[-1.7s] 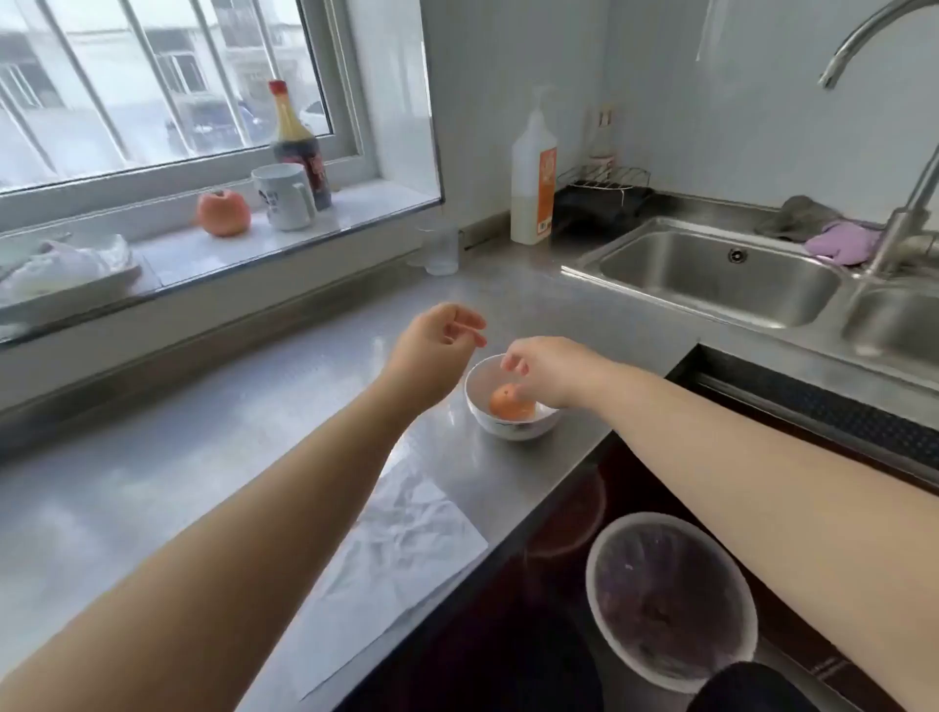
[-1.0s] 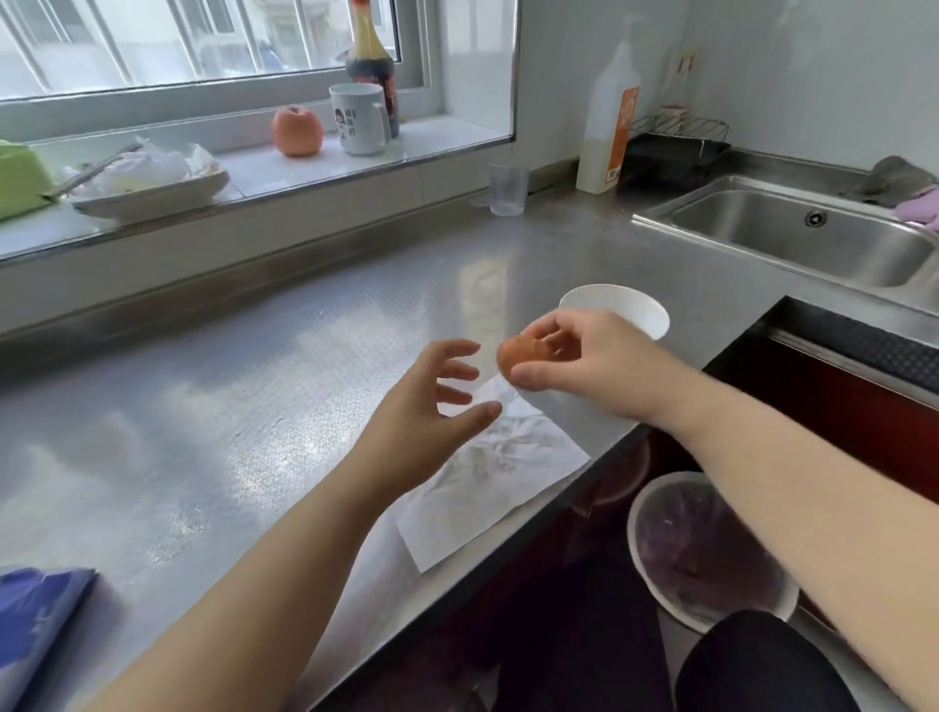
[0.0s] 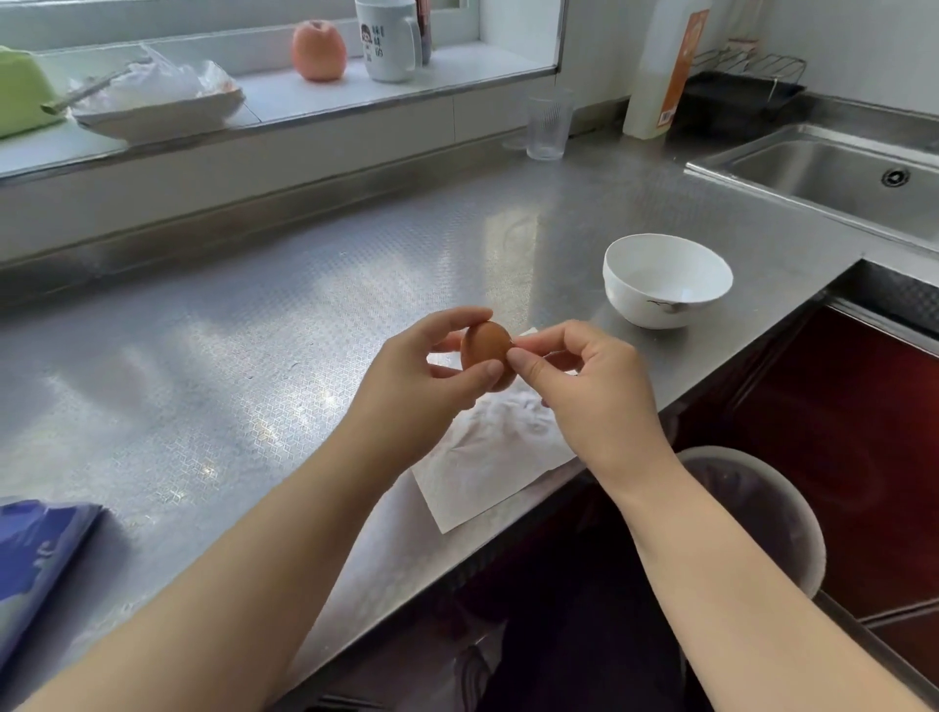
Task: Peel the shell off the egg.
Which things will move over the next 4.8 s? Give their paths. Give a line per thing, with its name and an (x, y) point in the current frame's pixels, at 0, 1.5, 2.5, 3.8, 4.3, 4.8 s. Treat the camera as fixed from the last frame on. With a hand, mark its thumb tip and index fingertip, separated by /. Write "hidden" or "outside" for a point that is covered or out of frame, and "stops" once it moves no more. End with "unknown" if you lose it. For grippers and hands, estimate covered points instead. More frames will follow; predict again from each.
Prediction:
brown boiled egg: (489, 354) (468, 342) (476, 360) (486, 350) (479, 341) (475, 339)
left hand: (498, 365)/(495, 309) (460, 352)/(465, 308) (475, 365)/(482, 320) (490, 359)/(479, 313) (469, 350)/(474, 304) (467, 344)/(470, 304)
right hand: (510, 352)/(512, 349) (497, 398)/(516, 404) (545, 395)/(544, 401) (517, 333)/(514, 342) (523, 362)/(539, 374) (523, 383)/(547, 390)

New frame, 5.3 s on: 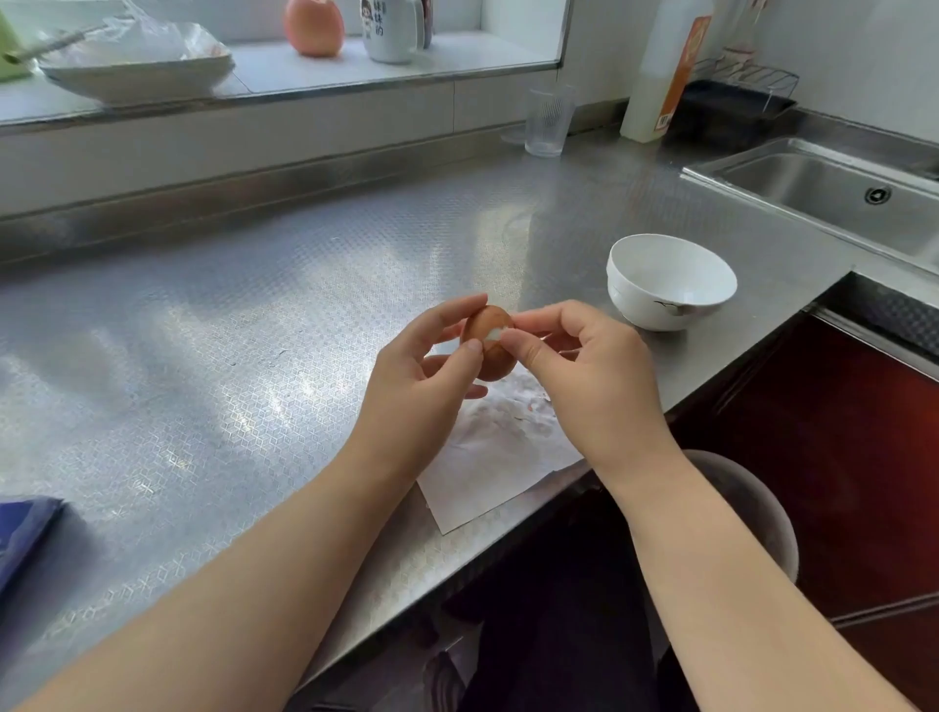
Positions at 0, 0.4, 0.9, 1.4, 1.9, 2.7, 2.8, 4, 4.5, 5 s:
brown boiled egg: (490, 342) (474, 341) (469, 339) (457, 331) (467, 336) (479, 349) (480, 349) (480, 337) (476, 340) (470, 328)
left hand: (476, 345)/(489, 299) (497, 352)/(475, 287) (488, 347)/(469, 294) (466, 339)/(451, 283) (474, 347)/(469, 298) (486, 356)/(480, 308) (484, 357)/(480, 308) (492, 359)/(482, 298) (491, 360)/(480, 302) (478, 341)/(468, 290)
right hand: (502, 330)/(505, 323) (504, 326)/(506, 339) (502, 318)/(512, 326) (502, 334)/(505, 337) (488, 322)/(485, 306) (508, 322)/(512, 326) (510, 321)/(514, 326) (506, 320)/(505, 330) (511, 326)/(517, 336) (541, 368)/(505, 346)

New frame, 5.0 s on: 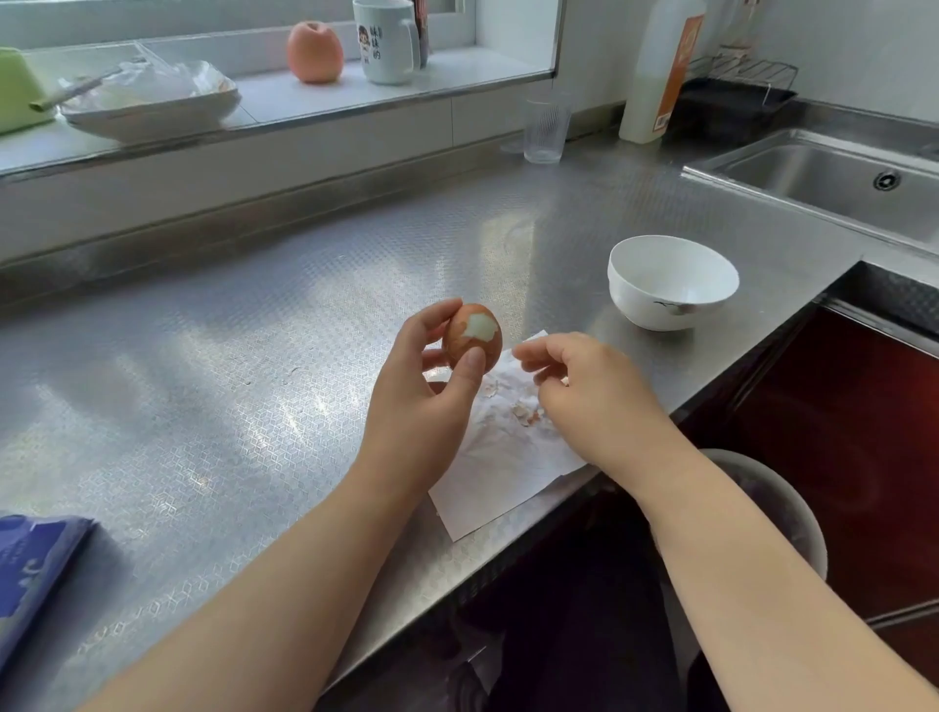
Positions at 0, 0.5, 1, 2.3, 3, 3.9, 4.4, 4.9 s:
brown boiled egg: (472, 338) (478, 345) (483, 347) (490, 344) (490, 348) (485, 347) (487, 351) (493, 353)
left hand: (481, 350)/(468, 301) (502, 368)/(472, 316) (508, 363)/(477, 315) (500, 364)/(485, 310) (499, 354)/(489, 320) (506, 356)/(475, 308) (512, 365)/(481, 313) (505, 360)/(488, 316)
right hand: (545, 373)/(508, 353) (503, 333)/(500, 343) (515, 332)/(517, 350) (508, 347)/(501, 311) (512, 335)/(515, 341) (502, 345)/(492, 315) (507, 351)/(512, 349) (515, 343)/(516, 349)

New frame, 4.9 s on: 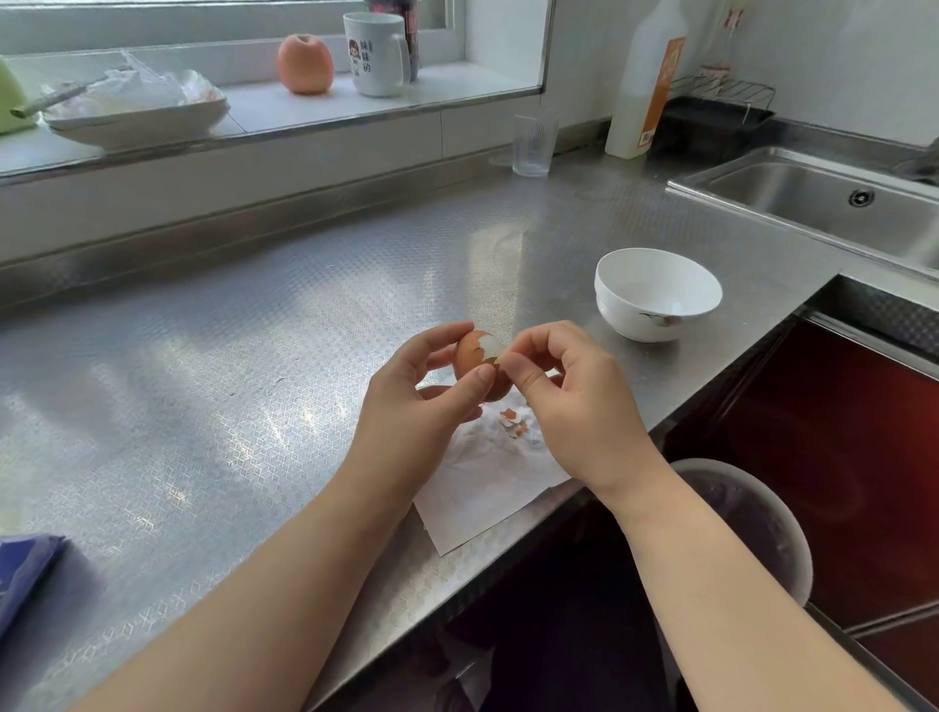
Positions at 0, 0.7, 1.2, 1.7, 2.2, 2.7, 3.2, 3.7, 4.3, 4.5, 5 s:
brown boiled egg: (481, 364) (463, 354) (469, 353) (461, 350) (469, 350) stops
left hand: (493, 371)/(476, 327) (478, 359)/(448, 311) (476, 353)/(460, 318) (449, 347)/(442, 311) (480, 363)/(459, 313) (498, 368)/(473, 325) (503, 371)/(483, 330) (468, 353)/(451, 312) (467, 346)/(454, 312) (468, 351)/(456, 313) (478, 355)/(462, 317)
right hand: (503, 354)/(504, 360) (513, 366)/(514, 362) (486, 355)/(490, 339) (510, 357)/(502, 358) (486, 347)/(480, 320) (486, 348)/(485, 331) (486, 348)/(497, 353) (522, 342)/(524, 347) (489, 341)/(484, 306) (484, 346)/(481, 328) (491, 352)/(492, 353)

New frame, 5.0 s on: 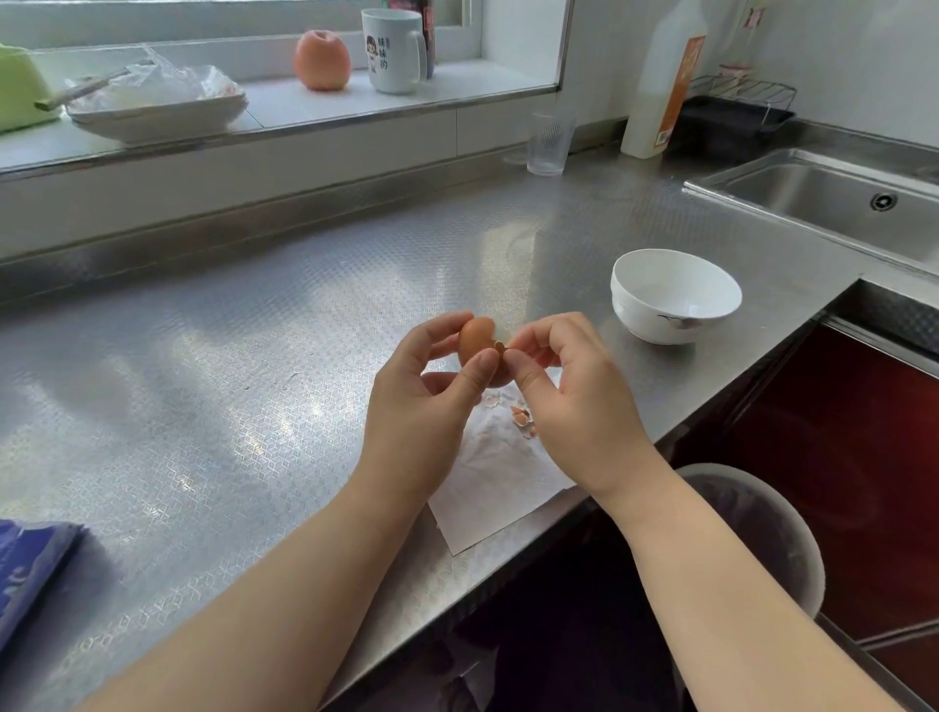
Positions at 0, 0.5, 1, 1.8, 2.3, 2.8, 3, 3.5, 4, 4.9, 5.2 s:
brown boiled egg: (487, 351) (484, 349) (465, 343) (482, 349) (482, 348) (469, 342) (471, 343) (480, 345) stops
left hand: (495, 355)/(479, 316) (478, 346)/(470, 316) (451, 337)/(454, 316) (474, 341)/(476, 319) (480, 351)/(476, 321) (459, 336)/(459, 313) (455, 331)/(454, 313) (480, 340)/(465, 314) (488, 348)/(473, 320) (460, 337)/(481, 327) (460, 330)/(484, 320)
right hand: (507, 351)/(508, 353) (534, 331)/(538, 335) (551, 366)/(515, 344) (492, 355)/(498, 351) (548, 315)/(548, 326) (530, 378)/(518, 370) (520, 371)/(532, 380) (519, 338)/(506, 304) (493, 349)/(496, 343) (530, 355)/(525, 359) (490, 352)/(480, 310)

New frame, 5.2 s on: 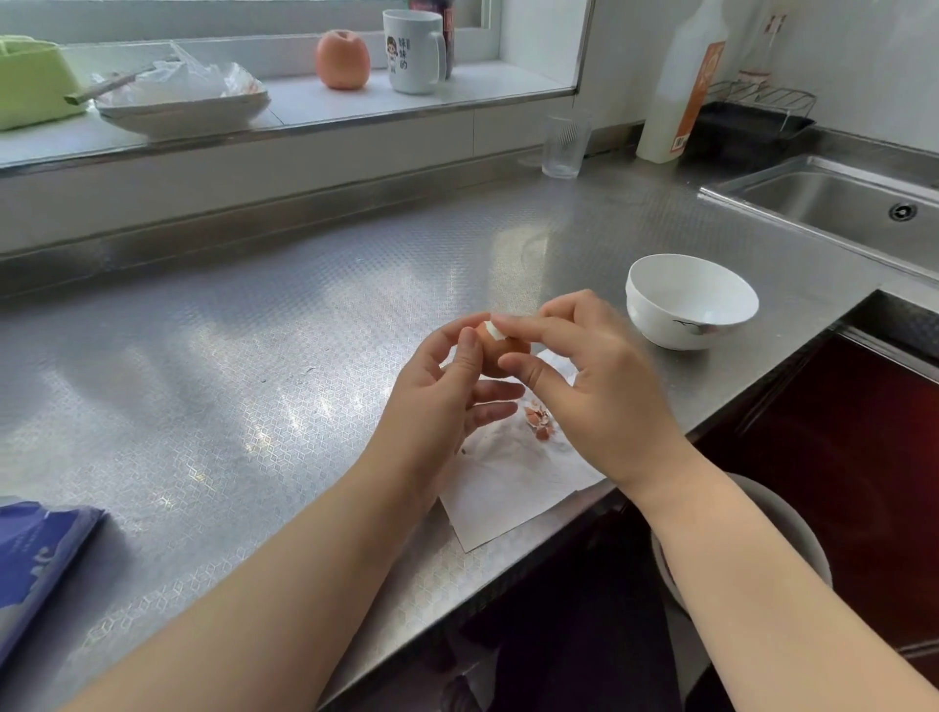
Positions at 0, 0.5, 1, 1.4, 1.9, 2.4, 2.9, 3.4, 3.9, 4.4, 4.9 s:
brown boiled egg: (502, 348) (501, 350) (499, 344) (506, 347) (500, 352) (504, 354) (489, 334) (488, 342) (493, 345) (502, 348) (488, 335)
left hand: (477, 329)/(501, 320) (502, 345)/(499, 320) (478, 334)/(499, 328) (480, 337)/(509, 333) (489, 341)/(494, 325) (491, 341)/(496, 324) (484, 341)/(479, 314) (497, 344)/(485, 320) (509, 353)/(485, 327) (521, 359)/(493, 324) (473, 316)/(498, 327)
right hand: (507, 352)/(498, 310) (508, 350)/(510, 348) (562, 328)/(542, 330) (508, 352)/(509, 311) (507, 350)/(517, 344) (536, 322)/(542, 323) (528, 367)/(527, 375) (516, 343)/(511, 317) (507, 349)/(516, 342) (530, 327)/(532, 336) (527, 368)/(538, 372)

